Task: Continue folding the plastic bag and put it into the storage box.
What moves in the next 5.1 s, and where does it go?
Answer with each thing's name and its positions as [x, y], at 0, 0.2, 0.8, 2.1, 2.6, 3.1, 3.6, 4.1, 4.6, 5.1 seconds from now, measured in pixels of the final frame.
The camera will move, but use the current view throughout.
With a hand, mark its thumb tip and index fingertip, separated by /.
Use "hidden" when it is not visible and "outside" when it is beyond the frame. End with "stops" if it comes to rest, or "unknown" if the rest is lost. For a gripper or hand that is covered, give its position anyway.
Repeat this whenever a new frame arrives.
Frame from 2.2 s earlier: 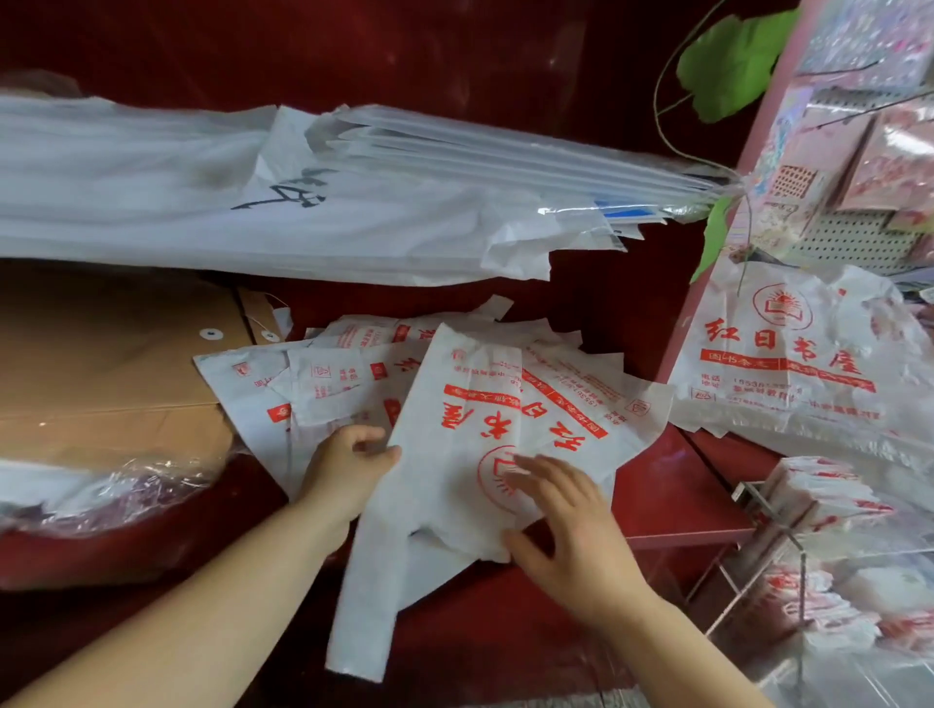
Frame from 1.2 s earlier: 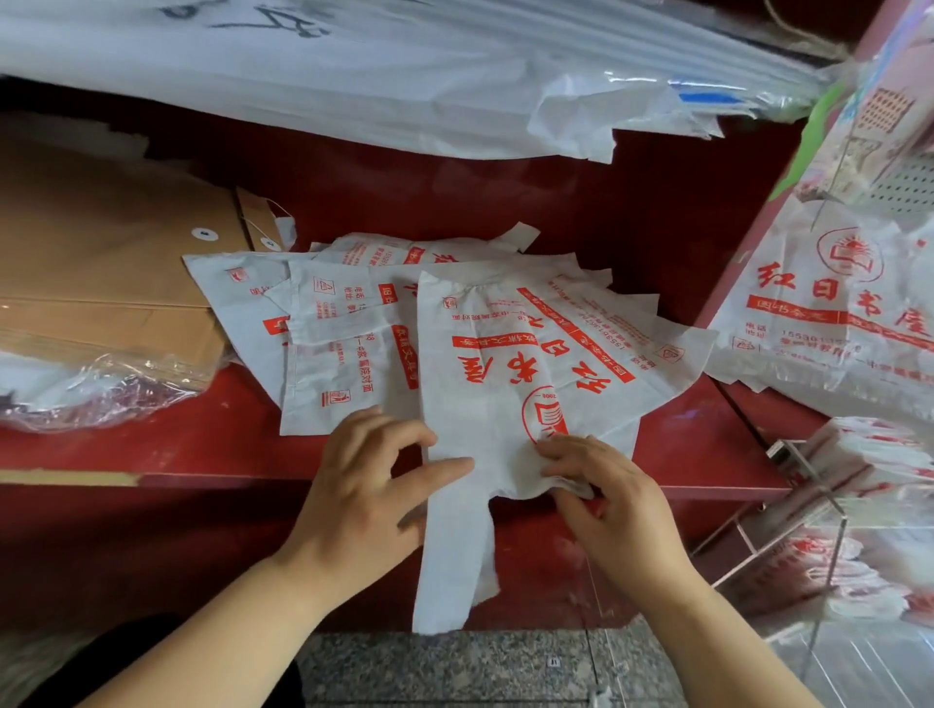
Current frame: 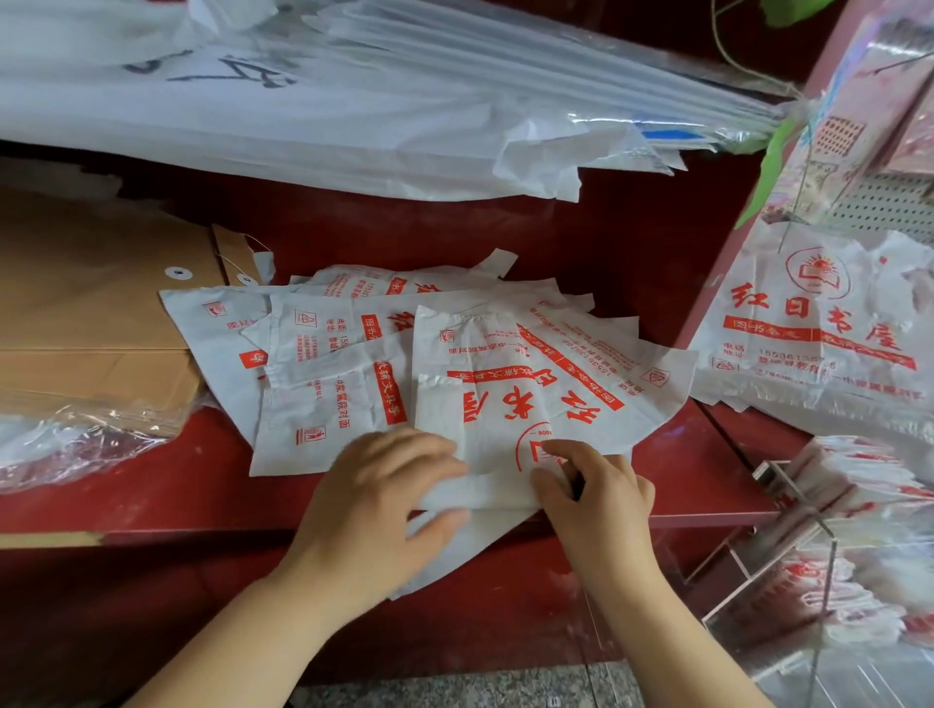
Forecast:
white plastic bag with red print: [479, 412] [481, 411] [478, 414] [454, 430] [457, 432] [457, 456] [446, 452] [447, 466] [444, 461] [450, 475]
left hand: [462, 501]/[457, 476] [457, 526]/[461, 488] [449, 513]/[456, 482] [410, 457]/[379, 390] [451, 474]/[437, 454] [399, 513]/[420, 482] [396, 452]/[380, 380] [418, 524]/[412, 467] [381, 460]/[371, 403] [425, 526]/[429, 479]
right hand: [541, 453]/[534, 424] [560, 446]/[591, 397] [543, 509]/[521, 469] [531, 428]/[531, 439] [532, 449]/[538, 414] [506, 540]/[498, 475] [511, 448]/[513, 423] [476, 515]/[483, 444] [495, 458]/[504, 444] [476, 463]/[486, 425]

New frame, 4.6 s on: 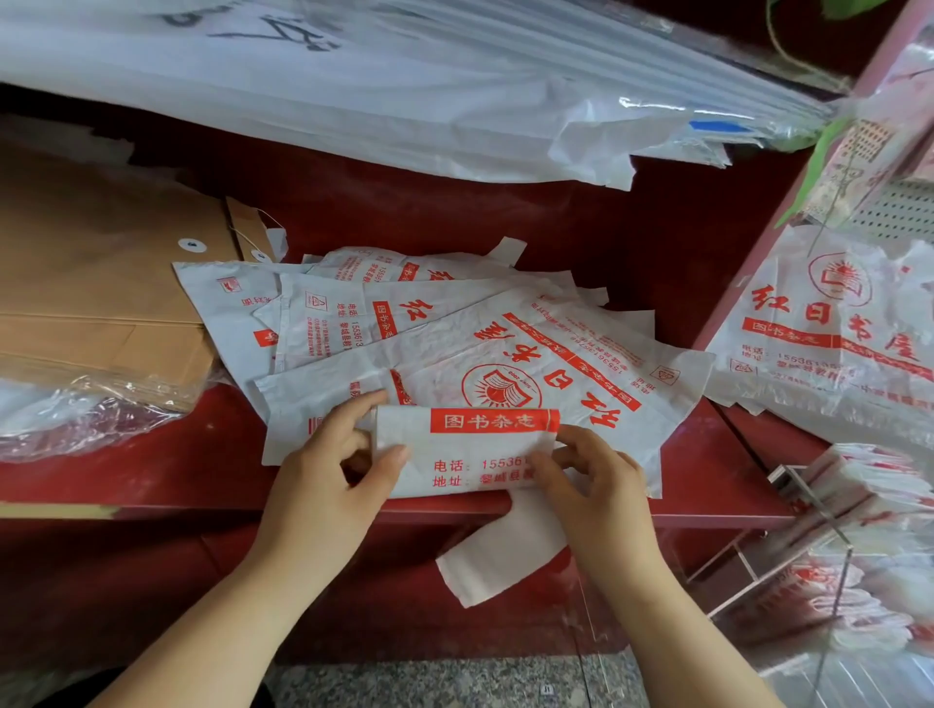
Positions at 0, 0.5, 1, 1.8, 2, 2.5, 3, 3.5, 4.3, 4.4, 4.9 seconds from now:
white plastic bag with red print: [464, 450] [469, 464] [518, 472] outside outside outside outside outside outside stops
large crumpled white bag with red print: [835, 330] [835, 330] [835, 330] [835, 330] [835, 330] [822, 340] [794, 336] [777, 335] [811, 346] [825, 346] [825, 346]
left hand: [400, 446]/[393, 388] [445, 514]/[447, 467] [496, 458]/[482, 471] [915, 551]/outside outside outside outside outside outside [908, 586]/[875, 581] [541, 559]/[533, 514]
right hand: [516, 450]/[526, 436] [501, 454]/[505, 416] [552, 478]/[559, 474] outside outside outside outside outside outside outside [619, 511]/[588, 455]

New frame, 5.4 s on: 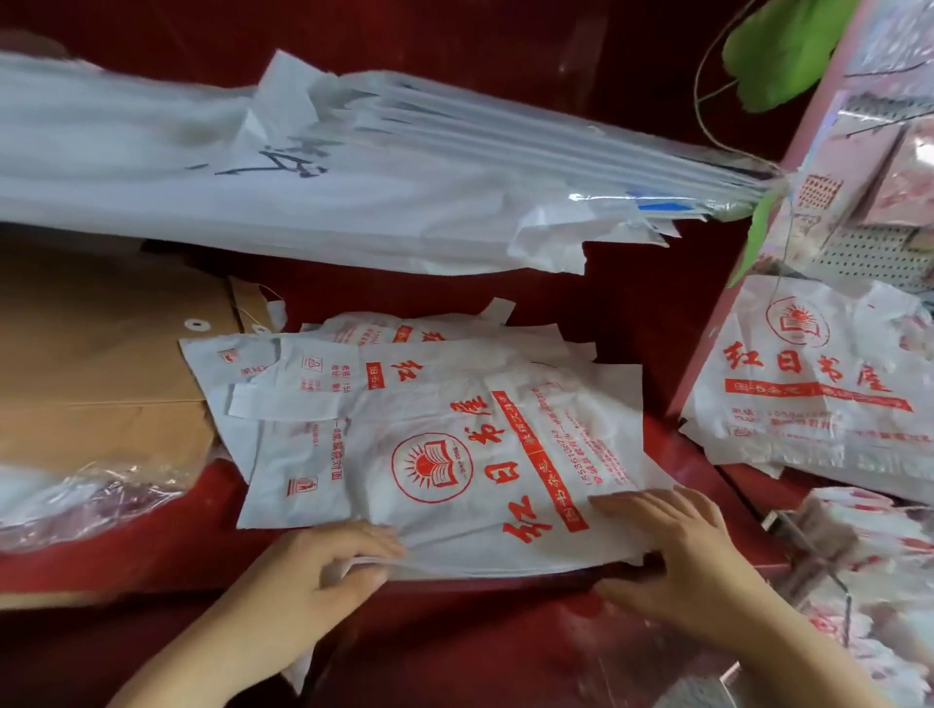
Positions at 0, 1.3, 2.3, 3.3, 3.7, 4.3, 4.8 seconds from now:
white plastic bag with red print: [474, 474] [473, 457] [449, 460] [452, 463] [406, 475] [467, 484] [474, 497]
left hand: [409, 572]/[425, 552] [408, 461]/[424, 442] [452, 488]/[454, 427] [411, 429]/[405, 386] [377, 430]/[370, 428] [437, 469]/[420, 435] [370, 601]/[426, 571]
right hand: [587, 591]/[577, 512] [575, 423]/[578, 444] [558, 409]/[577, 396] [547, 453]/[556, 420] [556, 457]/[570, 417] [523, 546]/[520, 507] [540, 588]/[533, 578]

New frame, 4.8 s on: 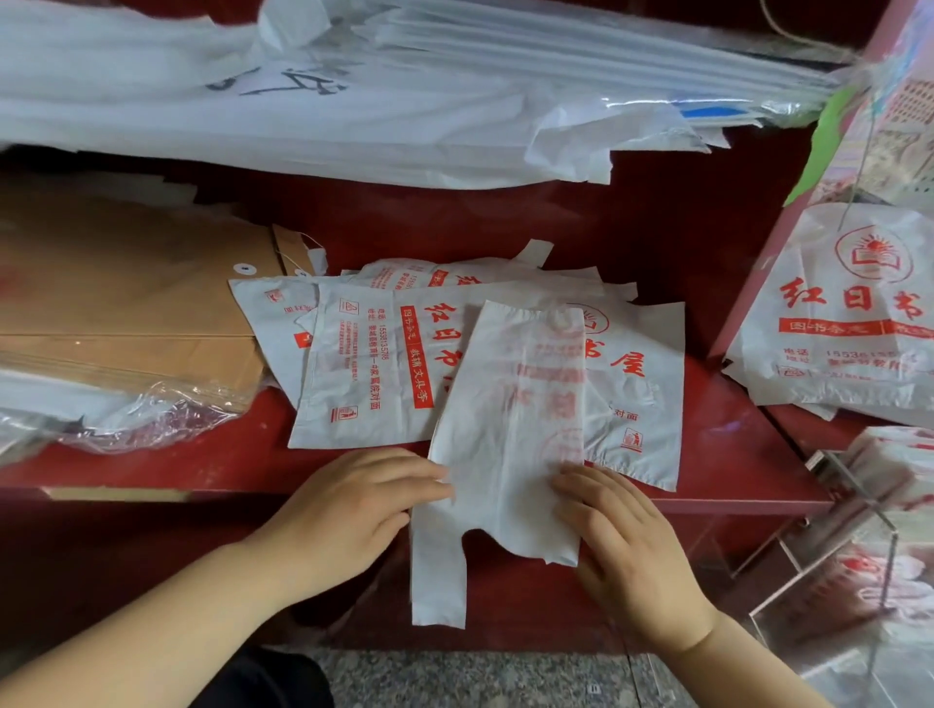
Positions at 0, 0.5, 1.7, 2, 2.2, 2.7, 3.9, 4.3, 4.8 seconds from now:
white plastic bag with red print: [508, 438] [521, 426] [547, 401] [554, 403] [553, 412] [536, 419] [531, 440] [532, 440] [525, 451]
left hand: [402, 514]/[453, 491] [408, 507]/[453, 472] [488, 402]/[462, 425] [533, 509]/[517, 480] [504, 507]/[520, 473] [499, 498]/[506, 461] [469, 510]/[487, 478] [464, 441]/[448, 395] [514, 518]/[493, 461]
right hand: [561, 510]/[556, 501] [593, 496]/[583, 504] [588, 449]/[621, 489] [607, 451]/[612, 453] [590, 500]/[596, 450] [607, 491]/[584, 481] [593, 523]/[573, 468] [593, 449]/[608, 432] [553, 495]/[560, 460]

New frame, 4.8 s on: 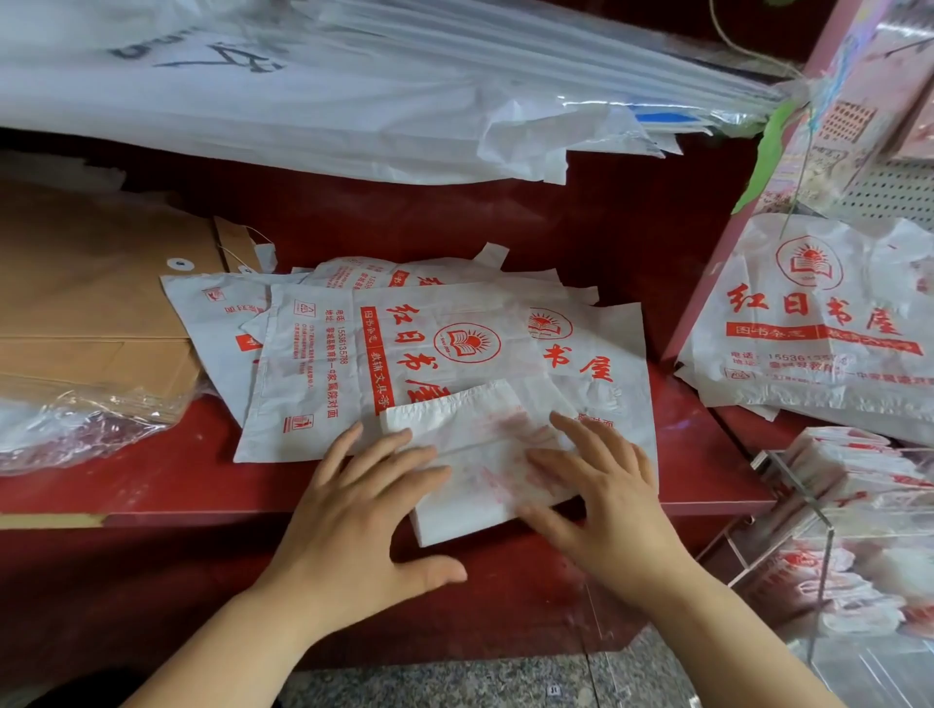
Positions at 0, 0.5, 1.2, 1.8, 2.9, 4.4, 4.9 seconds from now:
white plastic bag with red print: [482, 460] [473, 472] [430, 451] [464, 495] [917, 482] outside hidden
left hand: [469, 532]/[449, 470] [402, 489]/[422, 489] [422, 490]/[402, 432] [437, 478]/[419, 487] outside outside [656, 479]/[643, 482]
right hand: [510, 504]/[518, 466] [536, 492]/[526, 481] [455, 402]/[472, 376] [478, 486]/[480, 484] [923, 494]/outside outside [797, 462]/[763, 438]

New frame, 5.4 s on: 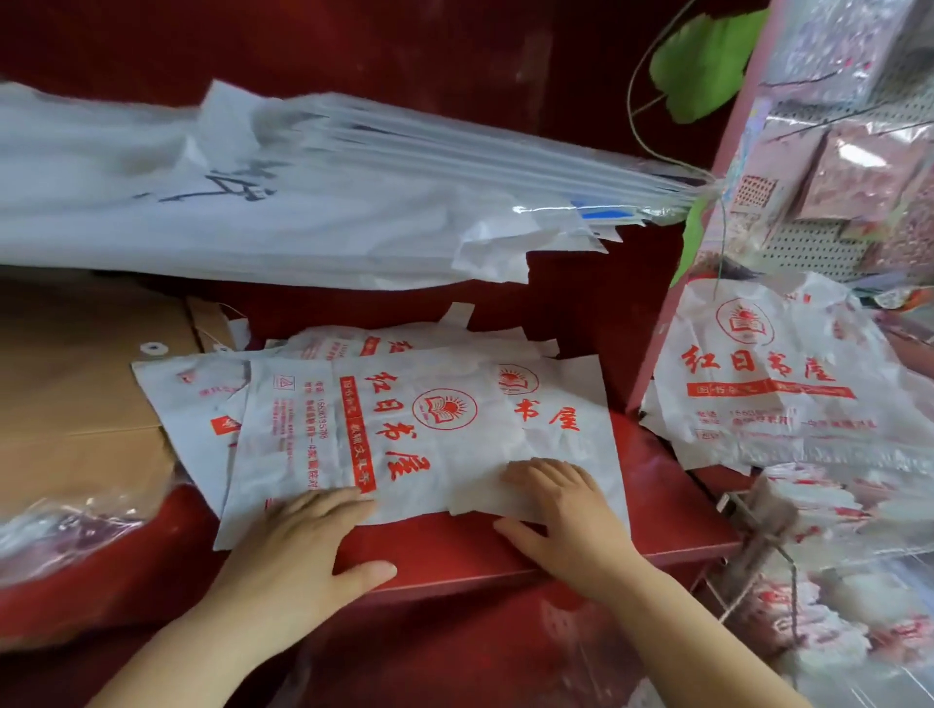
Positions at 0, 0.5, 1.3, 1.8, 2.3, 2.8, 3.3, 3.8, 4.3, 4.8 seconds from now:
white plastic bag with red print: [401, 431] [402, 446] [397, 502] [397, 486] [410, 494] [414, 493] [411, 494] [410, 508] [394, 429] [468, 446]
left hand: [363, 607]/[395, 462] [360, 621]/[375, 561] [83, 637]/[172, 529] [169, 430]/[145, 427] [357, 504]/[351, 527] [347, 510]/[339, 555] [309, 500]/[273, 448] [299, 554]/[276, 550] [278, 477]/[272, 458] [374, 474]/[381, 433]
right hand: [492, 519]/[498, 479] [506, 507]/[501, 519] [547, 557]/[527, 556] [515, 427]/[516, 443] [502, 435]/[505, 437] [441, 447]/[437, 422] [495, 435]/[495, 405] [364, 465]/[365, 445] [399, 391]/[424, 395] [469, 385]/[460, 392]

